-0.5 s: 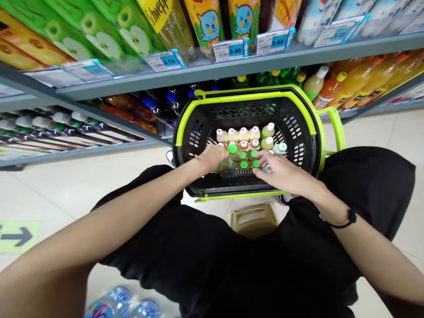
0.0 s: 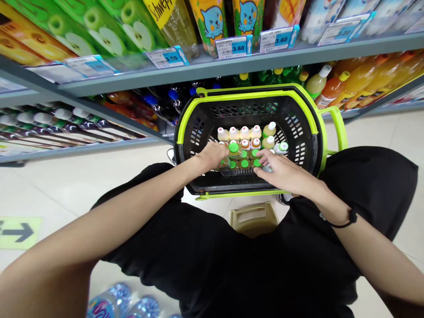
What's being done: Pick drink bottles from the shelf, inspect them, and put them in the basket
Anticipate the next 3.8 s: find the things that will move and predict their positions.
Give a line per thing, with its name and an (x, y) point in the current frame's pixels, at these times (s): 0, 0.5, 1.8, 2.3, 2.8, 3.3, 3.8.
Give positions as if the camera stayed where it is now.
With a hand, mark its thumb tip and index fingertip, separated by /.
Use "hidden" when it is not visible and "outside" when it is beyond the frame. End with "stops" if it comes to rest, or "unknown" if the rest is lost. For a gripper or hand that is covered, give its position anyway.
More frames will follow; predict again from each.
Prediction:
left hand: (224, 163)/(220, 156) (223, 162)/(221, 156) (222, 161)/(222, 156) (238, 164)/(238, 160) (240, 160)/(238, 159) (237, 160)/(236, 158) (241, 158)/(237, 158)

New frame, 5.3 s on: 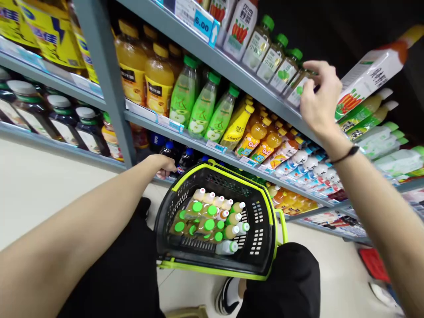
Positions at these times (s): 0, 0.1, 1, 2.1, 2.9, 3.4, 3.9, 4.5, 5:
square juice bottle with green cap and white label: hidden hidden (356, 123) (270, 217) (266, 220) (263, 230) (267, 214) (256, 235) (262, 221)
right hand: (310, 82)/(304, 67) (307, 61)/(320, 56) (361, 124)/(371, 94) (281, 200)/(264, 193) (268, 225)/(273, 204) (265, 231)/(266, 219) (271, 209)/(270, 203) (255, 231)/(260, 225) (262, 211)/(262, 209)

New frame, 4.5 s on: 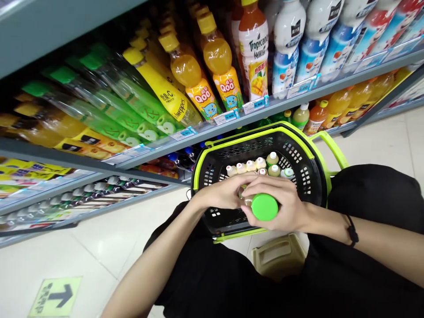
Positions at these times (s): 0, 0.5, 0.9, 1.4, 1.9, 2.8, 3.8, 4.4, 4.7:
square juice bottle with green cap and white label: (261, 203) (264, 183) (271, 174) (258, 168) (258, 158) (262, 172) (250, 157) (247, 157) (248, 159)
left hand: (248, 203)/(268, 189) (267, 209)/(270, 186) (267, 164)/(280, 187) (248, 158)/(271, 177) (247, 153)/(263, 158) (253, 162)/(270, 183) (242, 152)/(252, 156) (237, 148)/(257, 153) (237, 149)/(258, 154)
right hand: (243, 211)/(242, 204) (246, 180)/(249, 174) (263, 146)/(260, 142) (264, 139)/(260, 151) (281, 127)/(271, 131) (267, 139)/(266, 151) (274, 137)/(270, 136) (266, 146)/(267, 130) (267, 141)/(268, 132)

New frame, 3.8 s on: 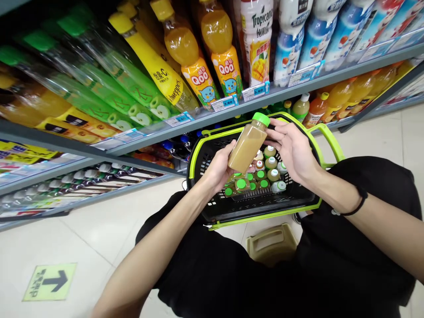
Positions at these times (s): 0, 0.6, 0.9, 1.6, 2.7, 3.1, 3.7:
square juice bottle with green cap and white label: (248, 144) (245, 145) (246, 147) (247, 151) (261, 180) (259, 182) (258, 183)
left hand: (240, 139)/(250, 144) (235, 135)/(255, 142) (235, 135)/(256, 143) (244, 141)/(260, 150) (263, 187)/(267, 172) (256, 188)/(259, 172) (254, 188)/(259, 172)
right hand: (274, 123)/(270, 122) (265, 131)/(267, 115) (267, 126)/(267, 118) (256, 134)/(264, 122) (266, 145)/(259, 133) (269, 144)/(264, 136) (266, 145)/(262, 137)

